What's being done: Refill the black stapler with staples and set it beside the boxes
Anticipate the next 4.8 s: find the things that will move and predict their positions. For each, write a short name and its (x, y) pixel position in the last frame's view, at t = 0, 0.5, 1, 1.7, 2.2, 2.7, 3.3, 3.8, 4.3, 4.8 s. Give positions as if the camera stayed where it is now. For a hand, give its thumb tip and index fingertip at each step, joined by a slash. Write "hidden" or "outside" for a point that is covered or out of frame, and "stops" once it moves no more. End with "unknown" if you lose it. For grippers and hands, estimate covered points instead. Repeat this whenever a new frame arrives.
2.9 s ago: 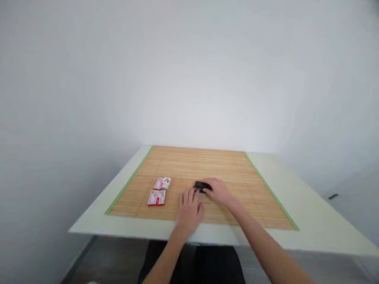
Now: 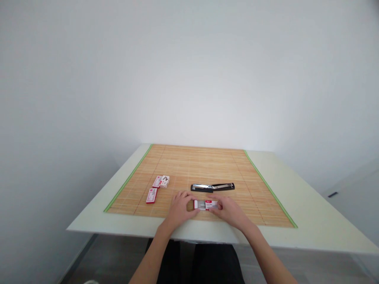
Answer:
black stapler: (212, 188) (212, 188) (212, 188) (212, 188) (212, 188) (210, 196) (209, 199) (208, 200) (209, 198) (202, 197)
red and white staple box: (207, 204) (199, 205) (203, 205) (208, 205) (207, 205) (208, 209) stops
strip of staples: hidden hidden (204, 203) hidden hidden (201, 196) (201, 198) hidden hidden hidden
left hand: (199, 210)/(197, 202) (198, 211)/(197, 201) (198, 210)/(197, 202) (195, 212)/(194, 200) (197, 202)/(195, 199) (201, 201)/(198, 194) (201, 204)/(198, 197) stops
right hand: (213, 208)/(210, 198) (203, 203)/(203, 205) (212, 202)/(211, 202) (220, 210)/(218, 199) (213, 209)/(210, 199) (206, 198)/(205, 197) (209, 198)/(209, 199) (221, 196)/(220, 192) (220, 191)/(220, 186) (204, 200)/(202, 197)

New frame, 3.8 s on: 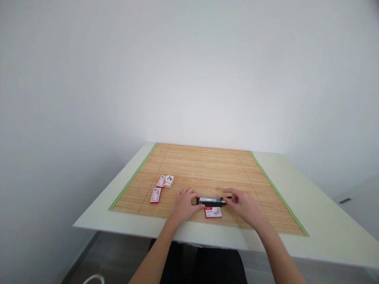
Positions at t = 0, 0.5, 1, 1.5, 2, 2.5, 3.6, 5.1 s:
black stapler: (213, 202) (214, 200) (207, 199) (220, 196) (220, 197) (212, 197) stops
red and white staple box: (213, 212) (213, 212) (213, 212) (213, 212) (194, 202) (205, 204) (204, 204) hidden
red and white staple box: (161, 181) (161, 181) (161, 181) (161, 181) (161, 181) (161, 181) hidden (205, 203)
left hand: (205, 206)/(203, 199) (206, 206)/(202, 199) (205, 207)/(202, 199) (209, 209)/(208, 198) (201, 212)/(197, 194) (210, 216)/(207, 200) unknown
right hand: (227, 199)/(226, 194) (226, 194)/(226, 189) (209, 203)/(206, 199) (222, 195)/(221, 196) (223, 195)/(221, 196) (215, 199)/(212, 198) (217, 199)/(216, 195) (217, 200)/(217, 193)

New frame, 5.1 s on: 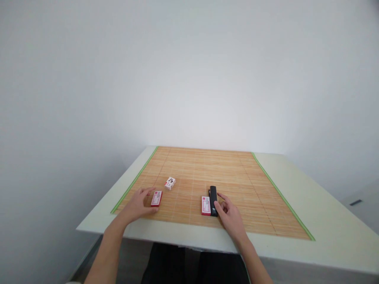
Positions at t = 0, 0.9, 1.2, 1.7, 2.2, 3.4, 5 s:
black stapler: (213, 200) (212, 199) (212, 201) (213, 201) (213, 200) (213, 201) (260, 200)
red and white staple box: (156, 199) (206, 204) (206, 204) (206, 204) (206, 204) (207, 205) (254, 203)
small white printed box: (170, 183) (170, 183) (170, 183) (187, 184) (204, 189) (205, 191) (249, 191)
left hand: (157, 207)/(157, 189) (209, 214)/(208, 199) (200, 202)/(197, 191) (185, 181)/(185, 179) (203, 186)/(203, 184) (204, 194)/(203, 188) (250, 208)/(251, 190)
right hand: (217, 202)/(218, 195) (215, 204)/(214, 198) (218, 201)/(218, 195) (222, 201)/(221, 196) (210, 214)/(215, 195) (211, 217)/(215, 197) (261, 216)/(258, 198)

